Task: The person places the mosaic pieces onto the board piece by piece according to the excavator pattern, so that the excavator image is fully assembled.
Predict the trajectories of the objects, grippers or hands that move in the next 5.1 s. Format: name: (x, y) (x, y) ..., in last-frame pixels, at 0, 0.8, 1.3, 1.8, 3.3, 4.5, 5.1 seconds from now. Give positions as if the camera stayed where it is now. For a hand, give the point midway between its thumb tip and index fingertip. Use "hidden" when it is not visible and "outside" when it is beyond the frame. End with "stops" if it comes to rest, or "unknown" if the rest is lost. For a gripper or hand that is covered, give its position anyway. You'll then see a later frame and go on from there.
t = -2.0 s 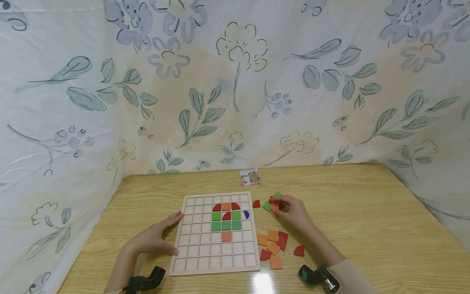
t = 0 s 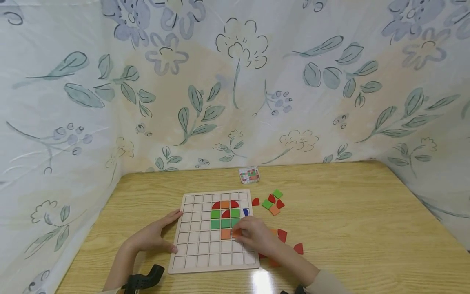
salmon-orange square tile: (275, 210) (275, 210) (275, 210) (275, 210) (276, 213) (241, 230) (228, 245)
right hand: (234, 238) (234, 240) (239, 234) (269, 210) (274, 213) (239, 231) (224, 248)

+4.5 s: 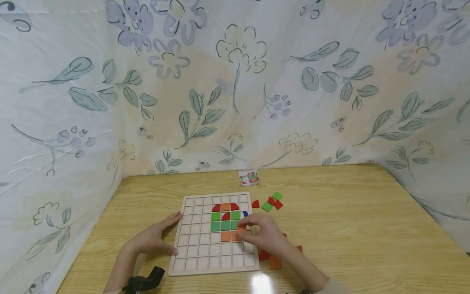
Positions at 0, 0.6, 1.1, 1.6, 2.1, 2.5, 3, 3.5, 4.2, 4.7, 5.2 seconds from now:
salmon-orange square tile: (241, 231) (228, 246) stops
orange square tile: (262, 239) (262, 239) (262, 239) (262, 239) (262, 239) (262, 239) (262, 240) (262, 239) (261, 236) (246, 246) (236, 247)
right hand: (239, 232) (224, 249) (223, 254) (227, 254) (249, 228) (268, 226) (263, 239) (263, 239) (260, 240) (246, 250) (238, 252)

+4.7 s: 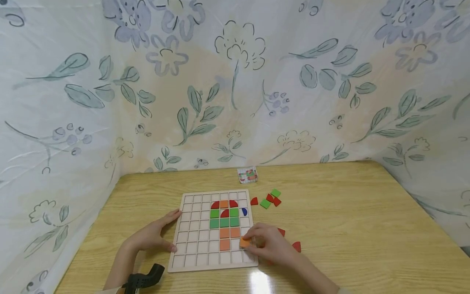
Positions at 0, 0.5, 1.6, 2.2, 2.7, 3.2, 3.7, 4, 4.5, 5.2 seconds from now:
orange square tile: (245, 243) (235, 244) stops
red quarter-circle tile: (254, 201) (254, 201) (254, 201) (255, 202) (255, 203) (256, 202) (239, 209) (225, 218) (215, 233) (214, 235)
right hand: (245, 246) (237, 249) (241, 241) (257, 203) (257, 204) (258, 204) (241, 212) (226, 221) (216, 237) (215, 239)

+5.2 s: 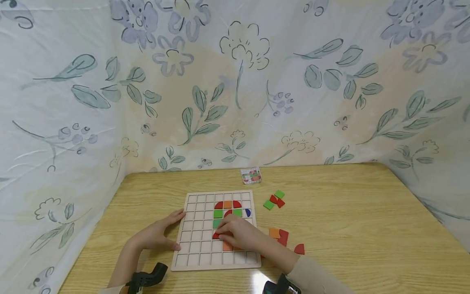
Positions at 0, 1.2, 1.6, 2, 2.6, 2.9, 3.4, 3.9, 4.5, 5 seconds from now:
red quarter-circle tile: (281, 203) (281, 203) (281, 203) (280, 203) (279, 209) (277, 208) (259, 212) (228, 230) (215, 244) (215, 243)
right hand: (218, 239) (248, 221) (272, 209) (280, 204) (280, 212) (278, 211) (261, 215) (229, 232) (216, 248) (215, 247)

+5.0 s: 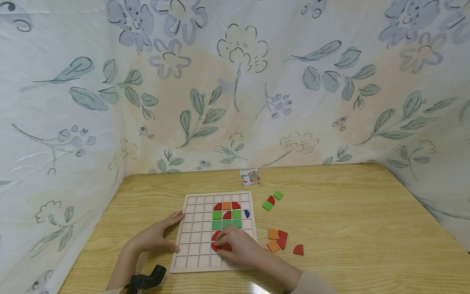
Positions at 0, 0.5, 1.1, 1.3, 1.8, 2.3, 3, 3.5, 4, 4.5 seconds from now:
orange square tile: (277, 262) (277, 262) (277, 262) (277, 262) (277, 262) (277, 262) (276, 262) (277, 263) (276, 244) (260, 233)
right hand: (216, 251) (218, 249) (273, 221) (281, 222) (283, 229) (275, 237) (274, 260) (276, 267) (276, 250) (260, 235)

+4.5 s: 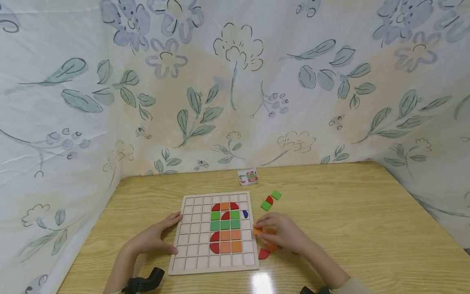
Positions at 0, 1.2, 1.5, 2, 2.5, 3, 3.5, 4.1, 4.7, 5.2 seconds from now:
orange square tile: (258, 232) (244, 223) stops
red quarter-circle tile: hidden hidden hidden hidden (280, 232) (281, 231) (279, 231) (280, 226) (270, 222) (245, 230)
right hand: (258, 234) (244, 227) (246, 226) (270, 228) (280, 235) (278, 227) (279, 233) (278, 230) (268, 225) (244, 233)

